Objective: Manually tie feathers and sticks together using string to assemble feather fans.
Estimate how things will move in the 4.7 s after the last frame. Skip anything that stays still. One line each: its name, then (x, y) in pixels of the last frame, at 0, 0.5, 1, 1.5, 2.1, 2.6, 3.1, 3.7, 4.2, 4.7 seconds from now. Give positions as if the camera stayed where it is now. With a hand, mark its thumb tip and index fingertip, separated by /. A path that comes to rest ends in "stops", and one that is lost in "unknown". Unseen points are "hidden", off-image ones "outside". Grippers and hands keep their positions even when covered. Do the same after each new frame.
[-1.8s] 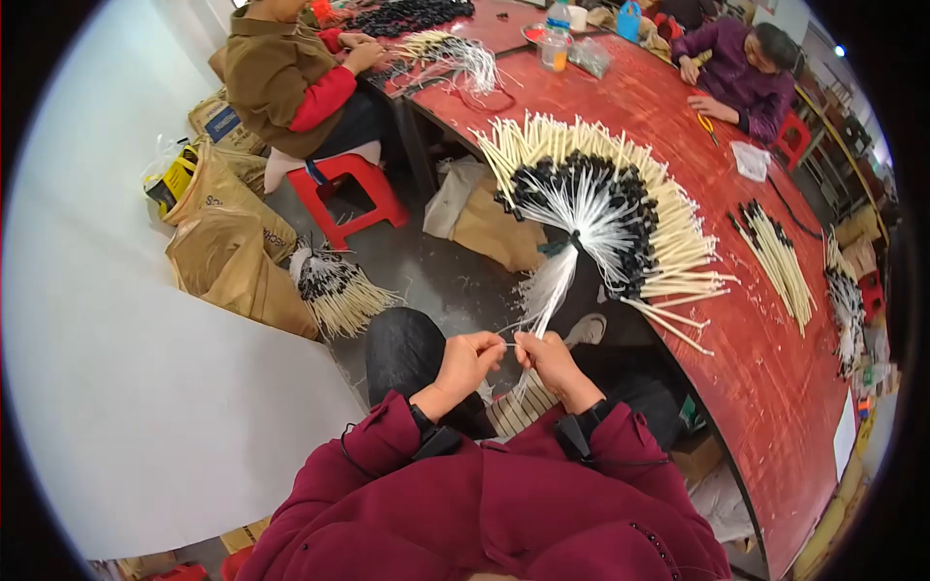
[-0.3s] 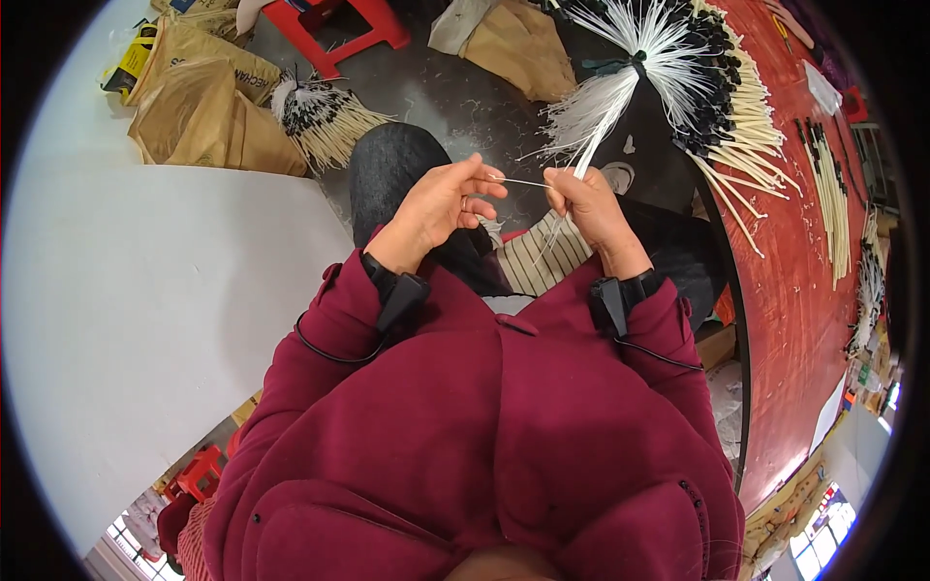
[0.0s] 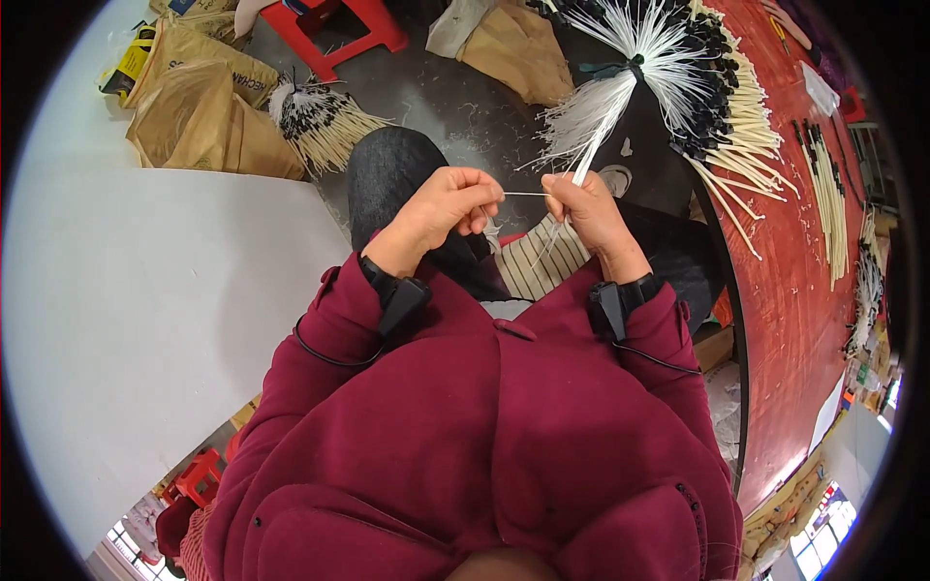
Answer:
left hand: (495, 185)/(497, 195) (489, 185)/(493, 196) (450, 153)/(454, 166) (548, 216)/(547, 220) (524, 205)/(526, 208) (538, 185)/(538, 177) (541, 182)/(535, 178) (536, 185)/(530, 189) (520, 162)/(518, 177) (504, 170)/(505, 186)
right hand: (550, 175)/(565, 210) (555, 170)/(569, 207) (557, 159)/(545, 190) (557, 164)/(525, 179) (558, 160)/(551, 196) (553, 168)/(557, 206) (550, 169)/(554, 207) (552, 173)/(557, 211) stops

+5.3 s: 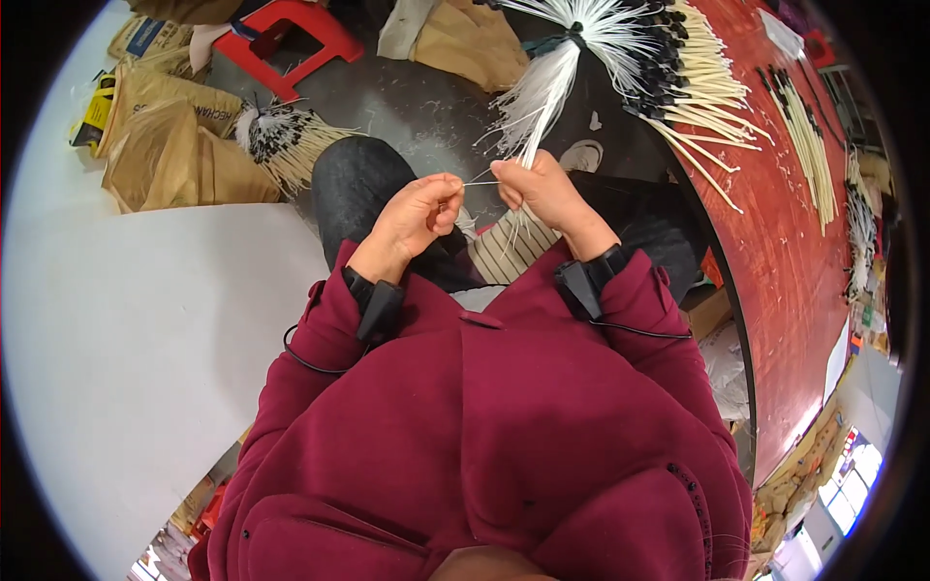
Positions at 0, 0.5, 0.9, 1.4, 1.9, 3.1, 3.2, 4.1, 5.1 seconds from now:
left hand: (458, 179)/(462, 188) (493, 195)/(494, 200) (503, 200)/(505, 202) (469, 179)/(474, 188) (484, 157)/(486, 155) (486, 170)/(482, 177) (479, 170)/(473, 177) (458, 172)/(461, 187) (491, 192)/(484, 193)
right hand: (500, 159)/(521, 193) (512, 141)/(479, 169) (515, 144)/(482, 173) (509, 142)/(504, 186) (513, 149)/(519, 193) (503, 154)/(520, 199) (503, 155)/(521, 198) (505, 157)/(535, 198) (517, 141)/(478, 171)

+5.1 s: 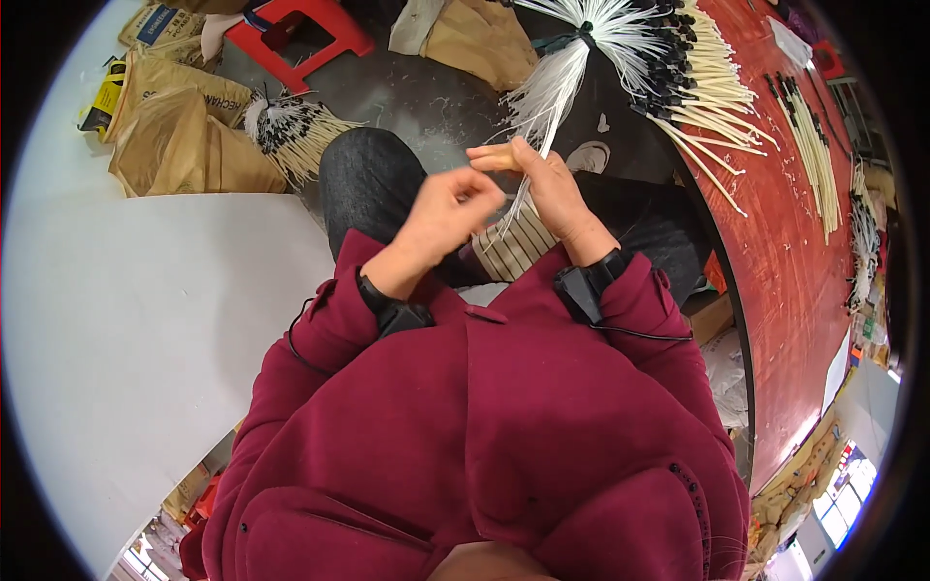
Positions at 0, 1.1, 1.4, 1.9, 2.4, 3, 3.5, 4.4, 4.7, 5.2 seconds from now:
left hand: (494, 186)/(487, 188) (519, 140)/(523, 140) (491, 173)/(488, 167) (495, 167)/(488, 170) (487, 163)/(486, 170) (478, 162)/(478, 175) (465, 165)/(469, 179) (435, 166)/(439, 175) (419, 148)/(425, 156) (486, 200)/(487, 212)
right hand: (520, 136)/(481, 165) (527, 139)/(521, 180) (510, 150)/(517, 192) (515, 148)/(521, 190) (517, 152)/(526, 191) (512, 147)/(533, 192) (512, 148)/(537, 192) (513, 146)/(521, 192) (515, 135)/(482, 167) (507, 145)/(477, 172)

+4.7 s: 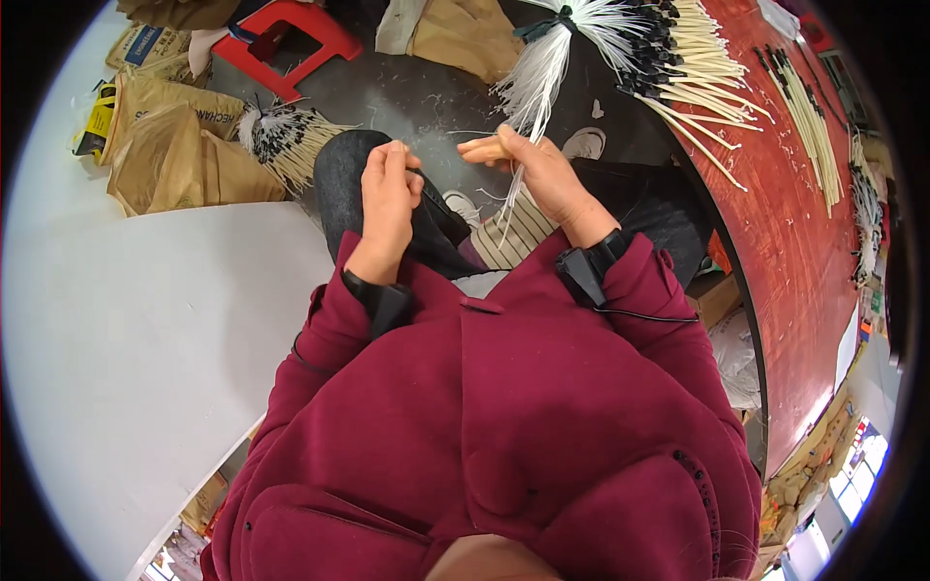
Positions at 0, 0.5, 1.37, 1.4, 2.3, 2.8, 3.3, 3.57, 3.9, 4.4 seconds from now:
bunch of white strings: (542, 115) (532, 123) (532, 122) (533, 121) (522, 117) (545, 116) stops
left hand: (410, 148)/(417, 156) (481, 195)/(482, 208) (470, 142)/(471, 149) (468, 146)/(467, 154) (465, 166)/(467, 168) (462, 168)/(462, 171) (459, 163)/(468, 178) (443, 159)/(456, 171) (443, 162)/(450, 174) (441, 162)/(445, 172)
right hand: (505, 128)/(474, 163) (498, 139)/(470, 168) (496, 139)/(506, 183) (495, 140)/(507, 184) (483, 139)/(500, 182) (502, 146)/(517, 181) (502, 143)/(531, 187) stops

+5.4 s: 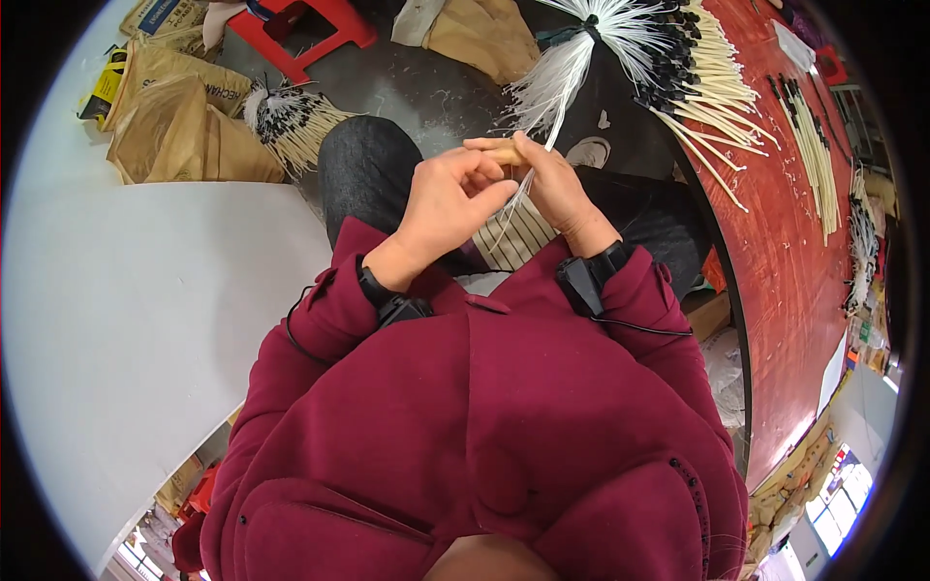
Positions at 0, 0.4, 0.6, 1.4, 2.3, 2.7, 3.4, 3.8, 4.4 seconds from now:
bunch of white strings: (558, 122) (557, 125) (542, 141) (550, 115) stops
left hand: (500, 180)/(493, 179) (527, 187)/(529, 191) (515, 181)/(523, 188) (486, 170)/(487, 181) (493, 123)/(500, 127) (496, 148)/(490, 146) (507, 127)/(511, 132) (498, 164)/(505, 153) (506, 159)/(500, 159)
right hand: (522, 132)/(477, 159) (525, 130)/(477, 152) (544, 113)/(493, 134) (524, 125)/(501, 157) (523, 127)/(521, 166) (521, 128)/(521, 168) (518, 132)/(519, 171) stops

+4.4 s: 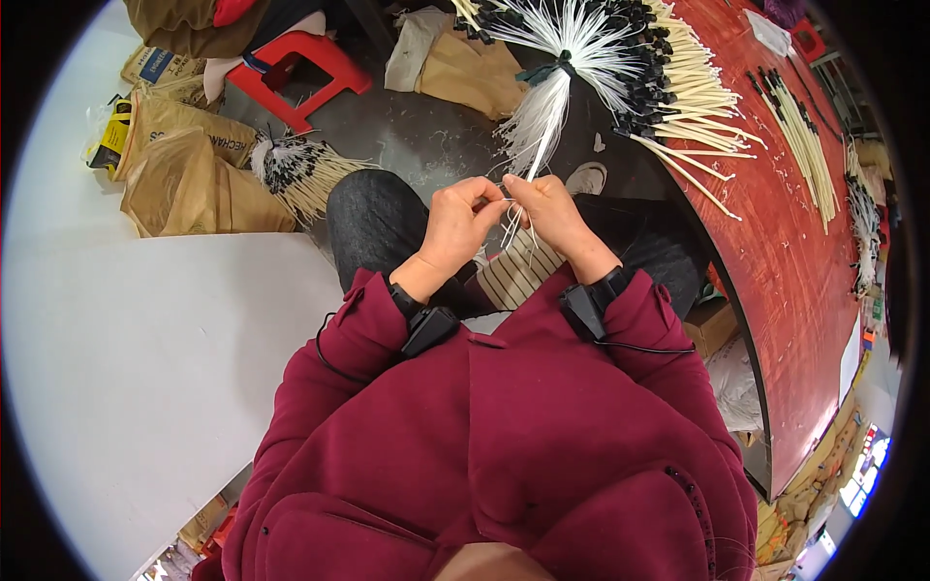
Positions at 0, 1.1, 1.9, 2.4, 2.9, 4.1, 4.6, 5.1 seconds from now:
left hand: (502, 203)/(496, 203) (497, 201)/(495, 210) (474, 200)/(479, 209) (475, 219)/(478, 229) (474, 223)/(480, 227) (468, 235)/(471, 224) (432, 241)/(432, 202) (441, 241)/(444, 234)

